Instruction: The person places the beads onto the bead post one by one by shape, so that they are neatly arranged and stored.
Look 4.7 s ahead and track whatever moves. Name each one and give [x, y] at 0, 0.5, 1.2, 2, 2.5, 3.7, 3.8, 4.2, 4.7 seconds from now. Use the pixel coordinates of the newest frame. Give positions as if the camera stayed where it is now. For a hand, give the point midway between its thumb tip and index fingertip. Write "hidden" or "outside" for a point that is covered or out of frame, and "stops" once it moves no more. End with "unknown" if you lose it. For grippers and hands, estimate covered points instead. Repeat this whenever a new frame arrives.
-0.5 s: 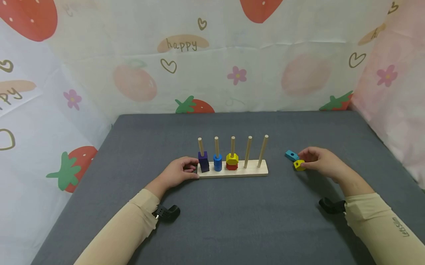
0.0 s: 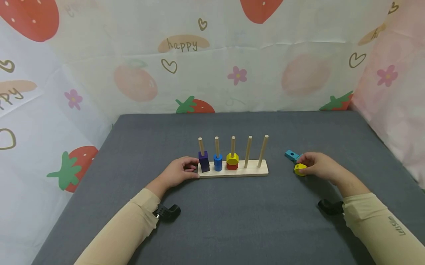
yellow polygonal bead: [300, 169] [298, 168] [285, 137] [249, 127] [237, 130] [233, 142] [233, 144] [232, 149] [232, 152]
right hand: [289, 165] [287, 165] [278, 136] [246, 127] [234, 130] [233, 138] [233, 140] [232, 146] [232, 150]

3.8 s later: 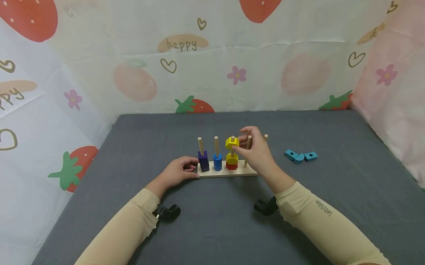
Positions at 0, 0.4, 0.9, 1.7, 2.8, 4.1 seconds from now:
right hand: [232, 139] [232, 146] [232, 149] [234, 139] [289, 129] [299, 156]

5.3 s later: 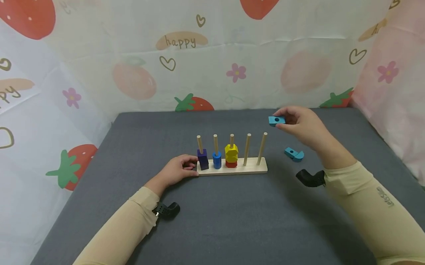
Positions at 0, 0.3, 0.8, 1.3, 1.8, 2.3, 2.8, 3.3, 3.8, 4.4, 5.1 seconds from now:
teal semicircular bead: [277, 121] [260, 124] [250, 130] [249, 136] [248, 142] [246, 154] [245, 160] [245, 163] stops
right hand: [267, 122] [253, 126] [245, 133] [244, 138] [244, 144] [243, 155] [242, 159] [245, 159] [266, 146] [288, 148] [289, 155]

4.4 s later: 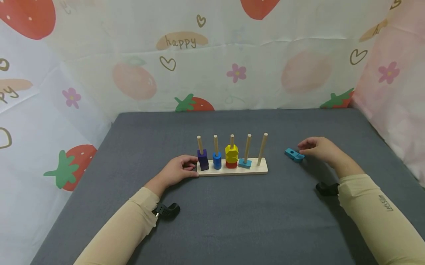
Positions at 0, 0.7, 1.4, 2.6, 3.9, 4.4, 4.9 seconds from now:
teal semicircular bead: [299, 157] [301, 158] [290, 136] [249, 133] [247, 152] [246, 160] [245, 161]
right hand: [289, 148] [289, 156] [283, 136] [246, 133] [245, 151] [244, 158] [247, 157]

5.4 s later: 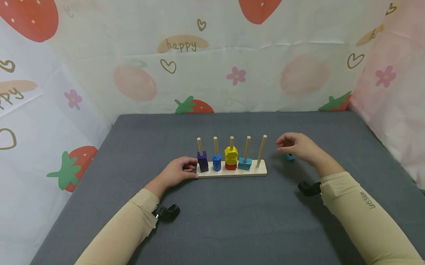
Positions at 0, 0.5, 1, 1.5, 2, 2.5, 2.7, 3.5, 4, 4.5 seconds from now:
teal semicircular bead: [290, 156] [290, 156] [288, 154] [286, 156] [289, 157] [288, 138] [280, 128] [252, 134] [249, 138] hidden
right hand: [270, 147] [281, 149] [280, 153] [275, 153] [281, 156] [278, 138] [272, 129] [247, 133] [244, 139] unknown

